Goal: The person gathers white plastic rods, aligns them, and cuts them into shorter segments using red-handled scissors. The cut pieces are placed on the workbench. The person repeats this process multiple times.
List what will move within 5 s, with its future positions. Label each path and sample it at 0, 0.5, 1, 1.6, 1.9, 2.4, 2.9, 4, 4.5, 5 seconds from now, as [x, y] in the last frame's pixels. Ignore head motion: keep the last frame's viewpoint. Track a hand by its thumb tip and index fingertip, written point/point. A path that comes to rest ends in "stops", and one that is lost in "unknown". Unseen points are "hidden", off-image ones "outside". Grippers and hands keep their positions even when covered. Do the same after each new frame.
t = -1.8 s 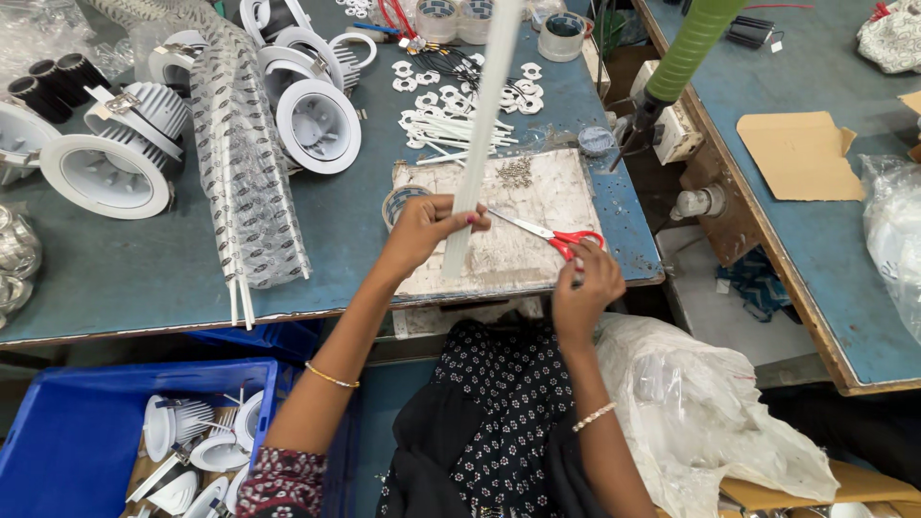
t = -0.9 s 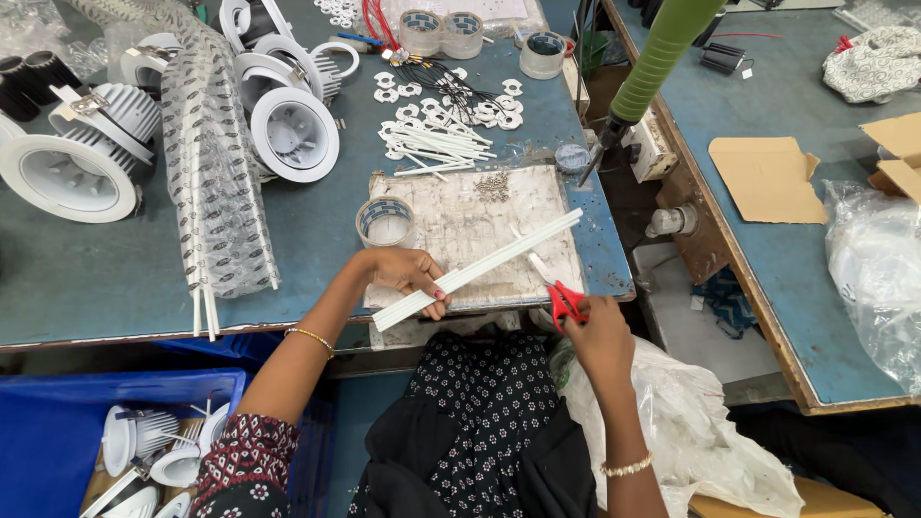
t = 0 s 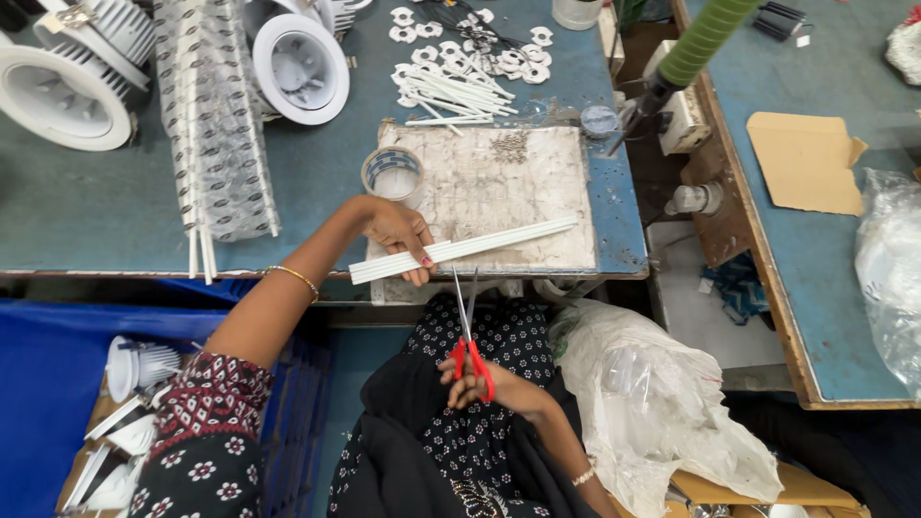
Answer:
red-handled scissors: [468, 342] [469, 297] [476, 289] [481, 294] [481, 295] [483, 300] stops
right hand: [470, 384]/[442, 367] [464, 333]/[454, 332] [474, 320]/[469, 324] [485, 318]/[491, 336] [486, 322]/[491, 339] [488, 326]/[494, 344] [488, 331]/[494, 346] stops

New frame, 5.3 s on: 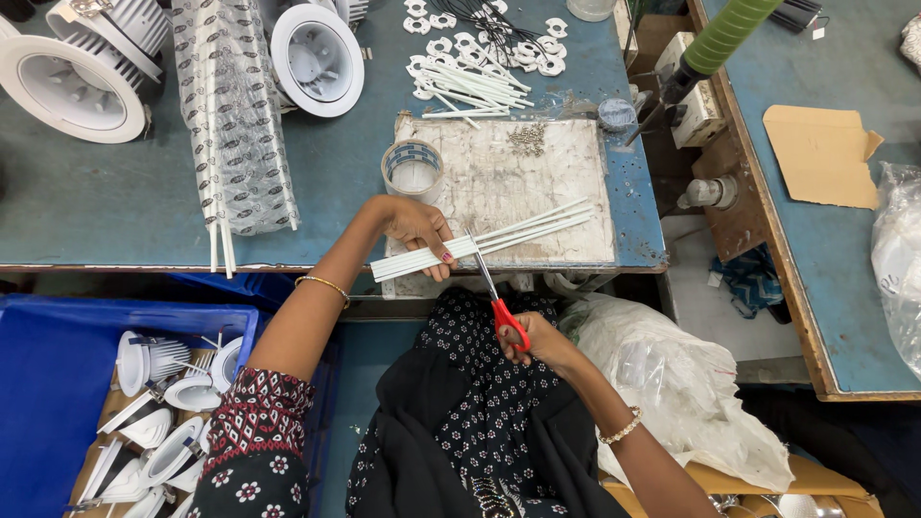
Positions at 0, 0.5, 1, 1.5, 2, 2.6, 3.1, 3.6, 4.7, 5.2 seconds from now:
red-handled scissors: [497, 299] [500, 292] [495, 299] [476, 308] [485, 355] [493, 340] [509, 336] [506, 327] [506, 326] [509, 333]
bundle of long white plastic rods: [482, 242] [482, 242] [478, 243] [462, 246] [514, 230] [514, 230] [514, 230] [514, 230] [508, 220] [501, 216]
bunch of short white rod segments: hidden hidden hidden hidden hidden [358, 220] [412, 169] [482, 65] hidden hidden
left hand: [444, 261]/[453, 265] [447, 260]/[452, 264] [435, 256]/[438, 259] [410, 257]/[407, 264] [415, 245]/[414, 247] [383, 248]/[383, 251] [426, 164]/[422, 167] [486, 65]/[484, 63] [512, 249]/[484, 193] [488, 230]/[481, 215]
right hand: [499, 324]/[506, 345] [503, 313]/[513, 337] [495, 323]/[501, 345] [476, 348]/[456, 345] [478, 375]/[453, 398] [487, 336]/[461, 370] [502, 325]/[472, 361] [507, 318]/[476, 353] stops

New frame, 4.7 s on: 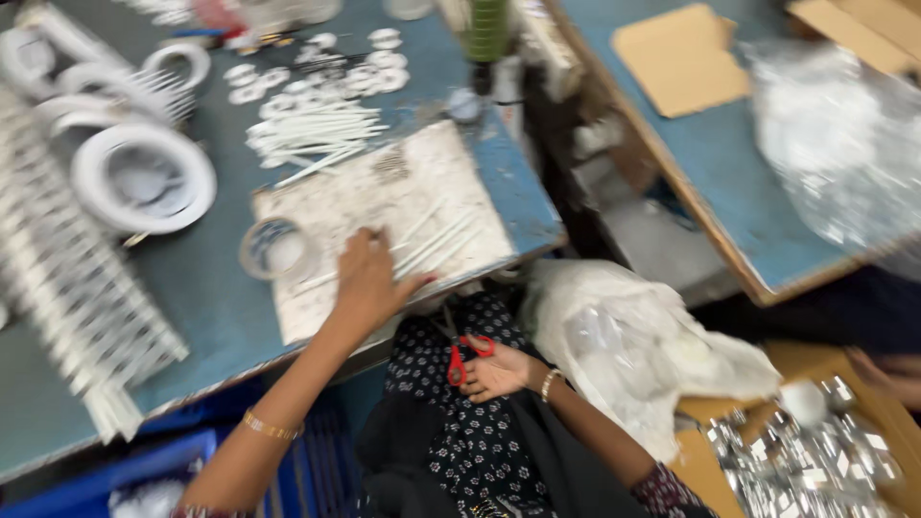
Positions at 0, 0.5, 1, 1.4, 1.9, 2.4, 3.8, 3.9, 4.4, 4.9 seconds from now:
red-handled scissors: [459, 345] [464, 349] [482, 374] [482, 308] [458, 231] [452, 217] stops
bundle of long white plastic rods: [410, 252] [406, 247] [333, 221] [304, 233] [304, 237] [301, 238] [307, 234] [305, 237] [330, 233] [324, 240]
left hand: [431, 274]/[384, 230] [405, 262]/[392, 251] [340, 265]/[339, 263] [327, 244]/[331, 240] [329, 248]/[339, 248] [327, 247]/[341, 248] [330, 252]/[343, 227] [333, 252]/[338, 227] [344, 248]/[350, 230] [346, 256]/[344, 236]
right hand: [462, 329]/[442, 375] [458, 335]/[442, 378] [479, 409]/[491, 411] [500, 344]/[500, 331] [483, 264]/[500, 229] [489, 215]/[491, 216] [342, 257]/[339, 243] [339, 256]/[336, 239] [352, 258]/[347, 243] [352, 268]/[354, 263]

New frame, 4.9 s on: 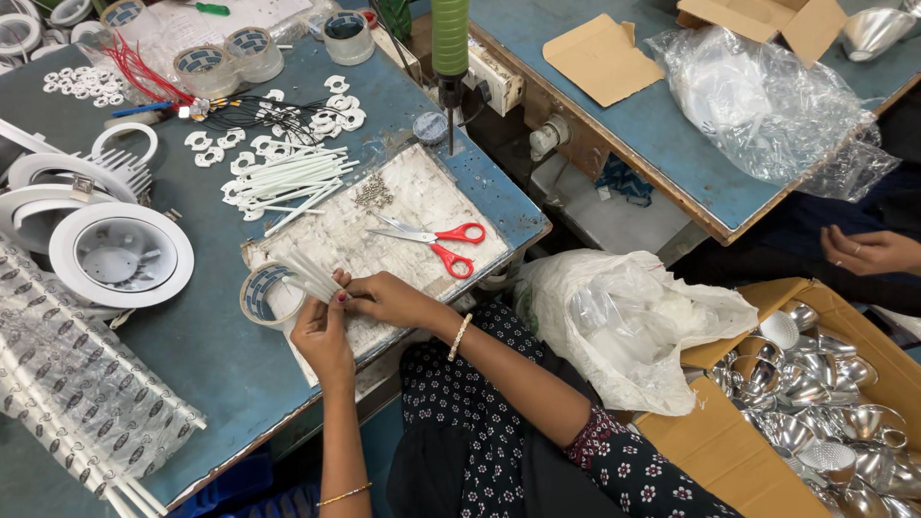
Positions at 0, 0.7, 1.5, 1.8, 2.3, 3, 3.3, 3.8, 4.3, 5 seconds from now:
bundle of long white plastic rods: [317, 281] [320, 281] [323, 267] [329, 264] [328, 267] [323, 263] [323, 261] [323, 262] [331, 267] [334, 270]
left hand: [341, 293]/[334, 275] [343, 291]/[342, 283] [348, 289]/[351, 278] [351, 288]/[354, 275] [352, 291]/[353, 277] [353, 291]/[354, 279] [351, 290]/[353, 277] [352, 291]/[354, 278] stops

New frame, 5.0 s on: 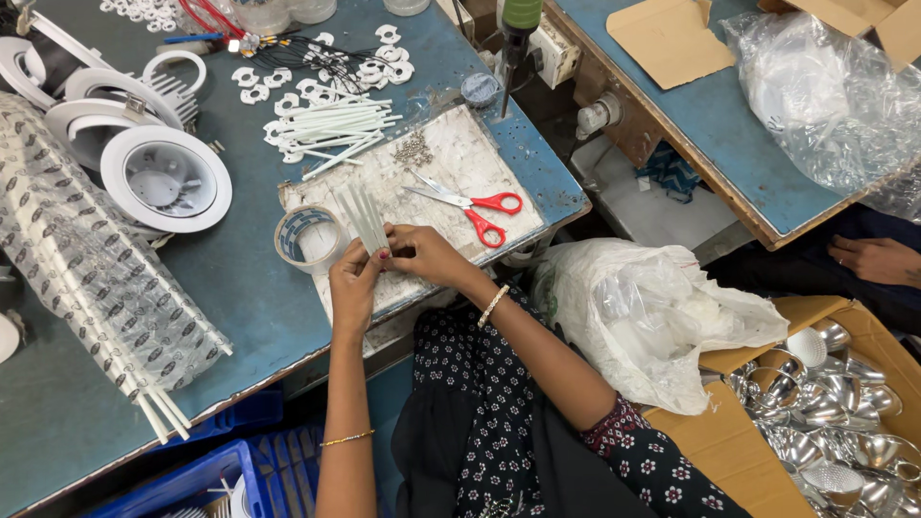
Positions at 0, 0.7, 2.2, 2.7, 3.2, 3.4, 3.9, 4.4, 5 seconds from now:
bundle of long white plastic rods: [366, 223] [366, 221] [368, 220] [367, 217] [365, 224] [363, 226] [349, 238] [313, 246] [309, 245]
left hand: [387, 249]/[391, 235] [386, 249]/[393, 237] [377, 223]/[382, 209] [376, 220]/[385, 210] [374, 229]/[382, 219] [371, 230]/[379, 220] [361, 238]/[369, 231] [335, 251]/[342, 248] [332, 244]/[339, 239]
right hand: [384, 265]/[377, 252] [383, 263]/[379, 254] [386, 264]/[382, 253] [384, 265]/[382, 253] [380, 268]/[377, 256] [378, 272]/[379, 260] [372, 277]/[376, 265] [351, 288]/[353, 274] [343, 291]/[340, 281]

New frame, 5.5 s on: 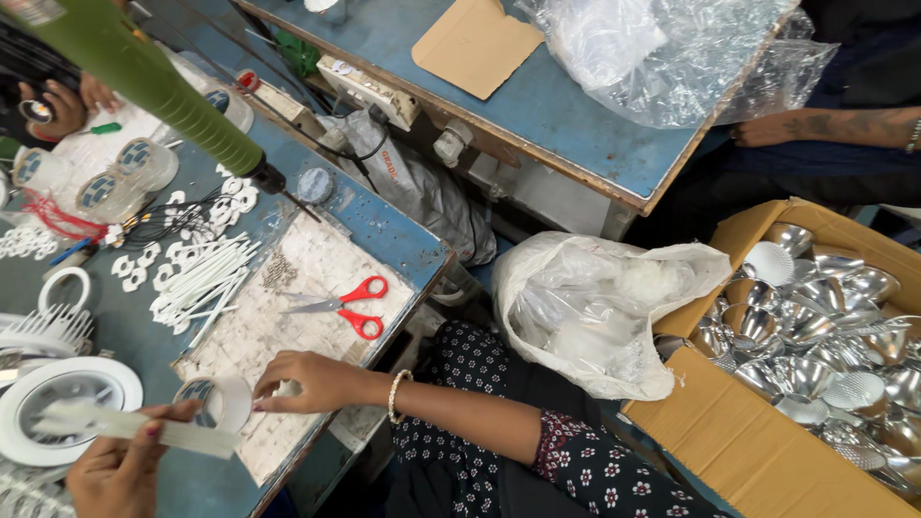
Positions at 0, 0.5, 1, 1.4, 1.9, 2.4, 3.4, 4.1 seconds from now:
red-handled scissors: [337, 304] [341, 303] [343, 302] [359, 315] [381, 327] [386, 330] [393, 398] [411, 422]
bundle of long white plastic rods: [141, 429] [287, 438] [294, 433] [298, 435] [299, 435] [299, 437] [300, 440] [326, 416]
left hand: [161, 425]/[176, 415] [299, 425]/[311, 429] [305, 419]/[318, 422] [309, 417]/[321, 419] [310, 419]/[323, 420] [311, 420]/[324, 422] [311, 422]/[325, 424] [333, 407]/[348, 405]
right hand: [263, 412]/[262, 399] [351, 329]/[348, 314] [366, 316]/[368, 282] [401, 329]/[397, 297] [425, 342]/[425, 313] [420, 350]/[427, 317] [415, 422]/[414, 437] [443, 449]/[434, 441]

